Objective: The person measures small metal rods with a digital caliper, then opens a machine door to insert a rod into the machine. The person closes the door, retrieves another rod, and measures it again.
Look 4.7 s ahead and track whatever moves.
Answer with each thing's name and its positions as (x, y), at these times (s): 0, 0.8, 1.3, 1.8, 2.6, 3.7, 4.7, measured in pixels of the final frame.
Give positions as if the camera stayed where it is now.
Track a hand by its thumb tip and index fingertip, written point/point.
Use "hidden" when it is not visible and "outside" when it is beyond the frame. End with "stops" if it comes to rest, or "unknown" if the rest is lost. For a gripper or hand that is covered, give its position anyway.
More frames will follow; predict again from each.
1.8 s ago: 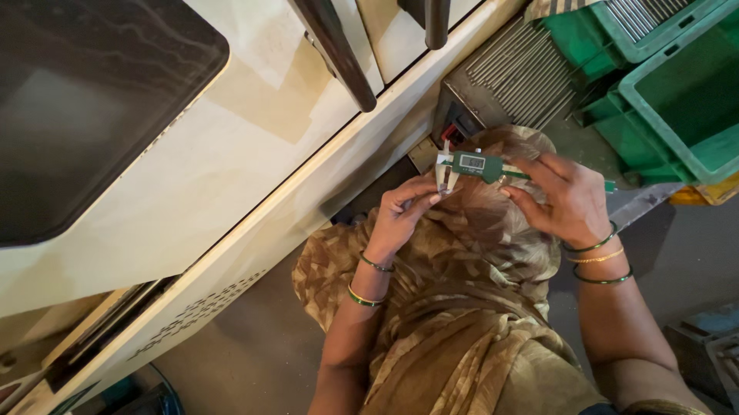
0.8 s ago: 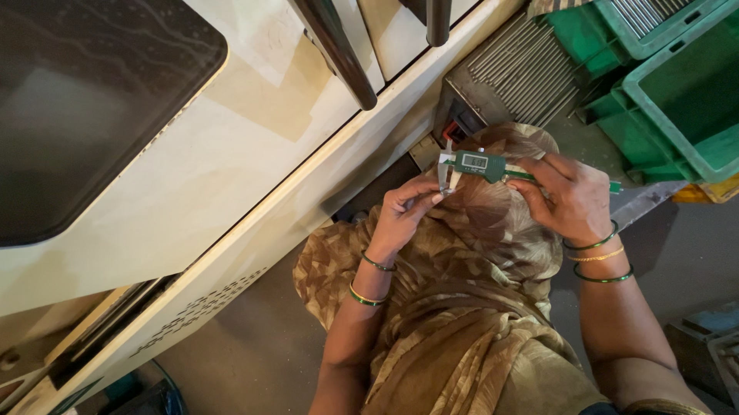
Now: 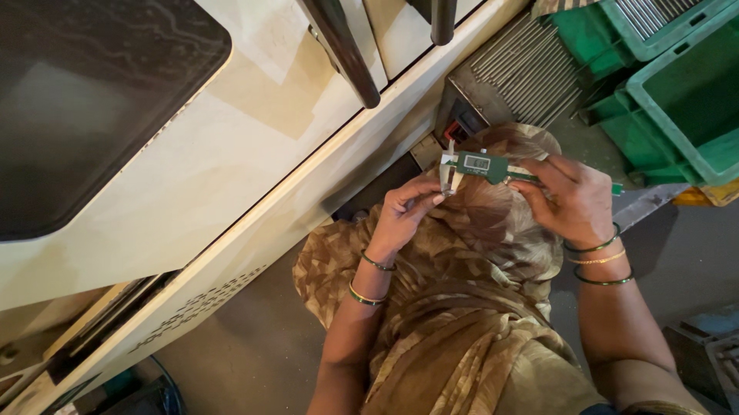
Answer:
right hand: (511, 185)/(526, 167) (497, 190)/(529, 172) (502, 185)/(530, 170) stops

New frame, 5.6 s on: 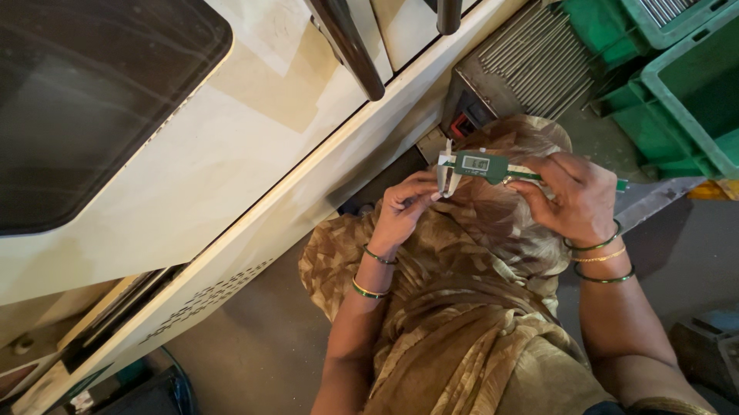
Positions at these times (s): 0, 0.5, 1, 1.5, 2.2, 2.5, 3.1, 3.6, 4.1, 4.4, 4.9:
right hand: (510, 184)/(530, 166) (509, 182)/(528, 166) (509, 182)/(528, 166) (507, 179)/(525, 165) (506, 183)/(520, 158) (495, 195)/(524, 164) (497, 180)/(532, 176) (508, 186)/(515, 156) (506, 179)/(520, 160) stops

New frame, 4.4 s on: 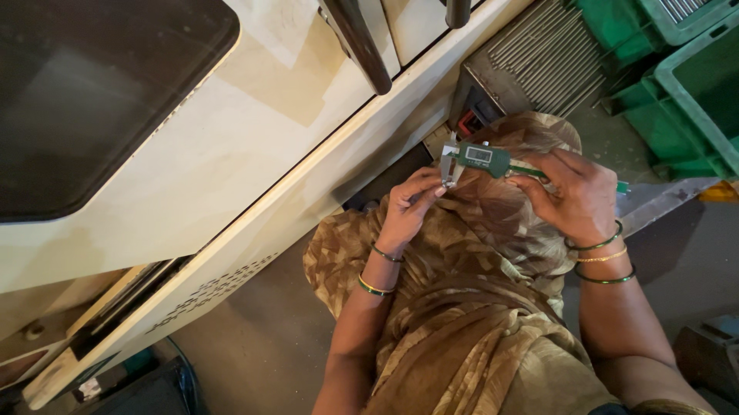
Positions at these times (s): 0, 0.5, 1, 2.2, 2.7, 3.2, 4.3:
right hand: (510, 179)/(527, 160) (510, 183)/(529, 163) (509, 182)/(529, 163) (499, 185)/(532, 174) (510, 187)/(516, 161) (507, 183)/(528, 168) (507, 183)/(530, 167)

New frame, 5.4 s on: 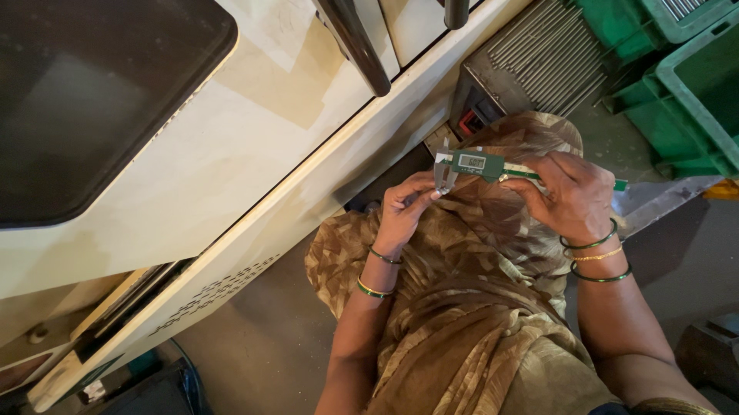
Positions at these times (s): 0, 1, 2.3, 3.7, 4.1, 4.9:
green digital caliper: (494, 167) (499, 165) (703, 76) stops
small metal rod: (443, 190) (445, 190) (495, 185) hidden hidden hidden
sliding machine door with window: (225, 112) (225, 112) (225, 112) (227, 83) (224, 77) (100, 139)
sliding machine door with instruction sticker: (423, 21) (423, 21) (423, 21) (423, 21) (423, 21) outside
left hand: (437, 194)/(442, 184) (439, 194)/(443, 185) (490, 195)/(496, 182) (354, 27)/(328, 23) (359, 19)/(337, 15) (303, 11)/(308, 21)
right hand: (505, 183)/(532, 168) (511, 182)/(525, 156) (650, 96)/(649, 89) outside outside (402, 154)/(383, 148)

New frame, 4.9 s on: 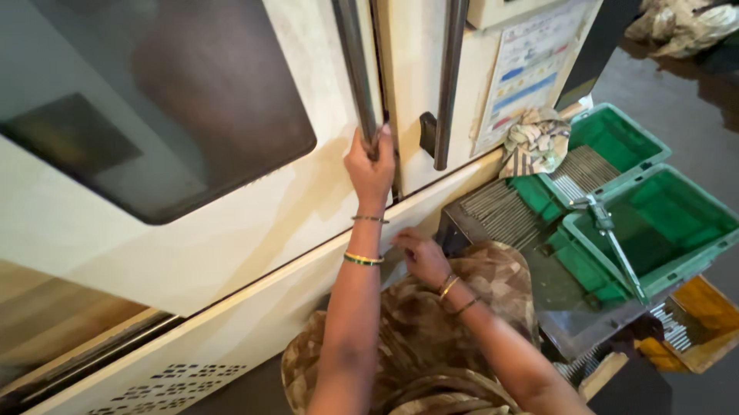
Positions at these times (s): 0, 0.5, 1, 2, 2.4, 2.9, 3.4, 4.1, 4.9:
small metal rod: hidden hidden hidden (262, 67) (278, 71) (251, 80) (252, 75) (242, 79) (240, 92)
sliding machine door with window: (214, 161) (159, 169) (45, 219) outside outside outside outside outside (34, 212)
sliding machine door with instruction sticker: (456, 86) (478, 84) (446, 81) (358, 90) (358, 90) (358, 90) (358, 90) (358, 90) (395, 73)
left hand: (384, 129)/(383, 136) (330, 163)/(331, 170) (234, 214)/(235, 219) (177, 227)/(180, 233) (179, 233)/(180, 236) (178, 234)/(183, 239) (180, 234)/(182, 239) (176, 240)/(178, 243) (226, 219)/(230, 238)
right hand: (409, 251)/(395, 242) (396, 245)/(387, 241) (313, 181)/(311, 175) (261, 68)/(262, 75) (281, 63)/(277, 66) (261, 81)/(256, 77) (250, 83)/(250, 66) (267, 114)/(251, 74) (279, 95)/(259, 82)

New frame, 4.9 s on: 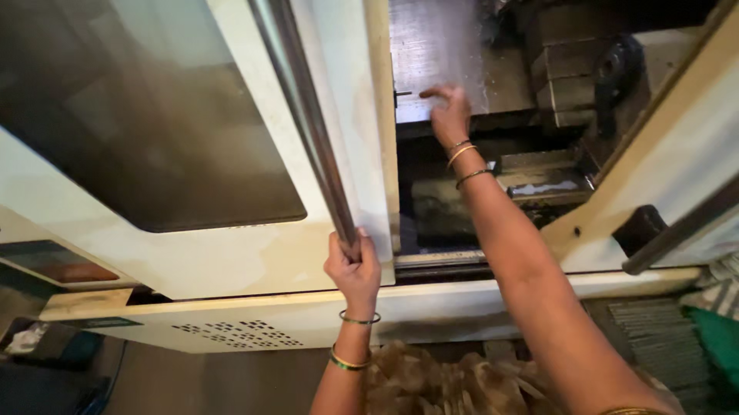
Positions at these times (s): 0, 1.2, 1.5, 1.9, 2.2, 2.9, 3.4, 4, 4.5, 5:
sliding machine door with window: (208, 159) (404, 154) (414, 148) (432, 158) (434, 152) (447, 154) stops
sliding machine door with instruction sticker: (670, 173) (713, 210) (729, 209) stops
striped cloth rag: (718, 290) (718, 290) (718, 290) (718, 290) (718, 290) (732, 300) (573, 356) (542, 405) (479, 324) (554, 364)
left hand: (362, 228)/(358, 248) (600, 258)/(584, 239) (604, 255)/(586, 230) (602, 257)/(584, 226) (590, 276)/(566, 224) (600, 357)/(596, 325) (563, 361)/(574, 349) (520, 389)/(538, 387) (454, 320)/(471, 315) (549, 400)/(550, 347)
right hand: (439, 108)/(426, 90) outside outside outside outside (717, 325)/(719, 324) (590, 338)/(591, 324) (551, 348)/(565, 330) (511, 410)/(514, 389) (604, 383)/(608, 355)

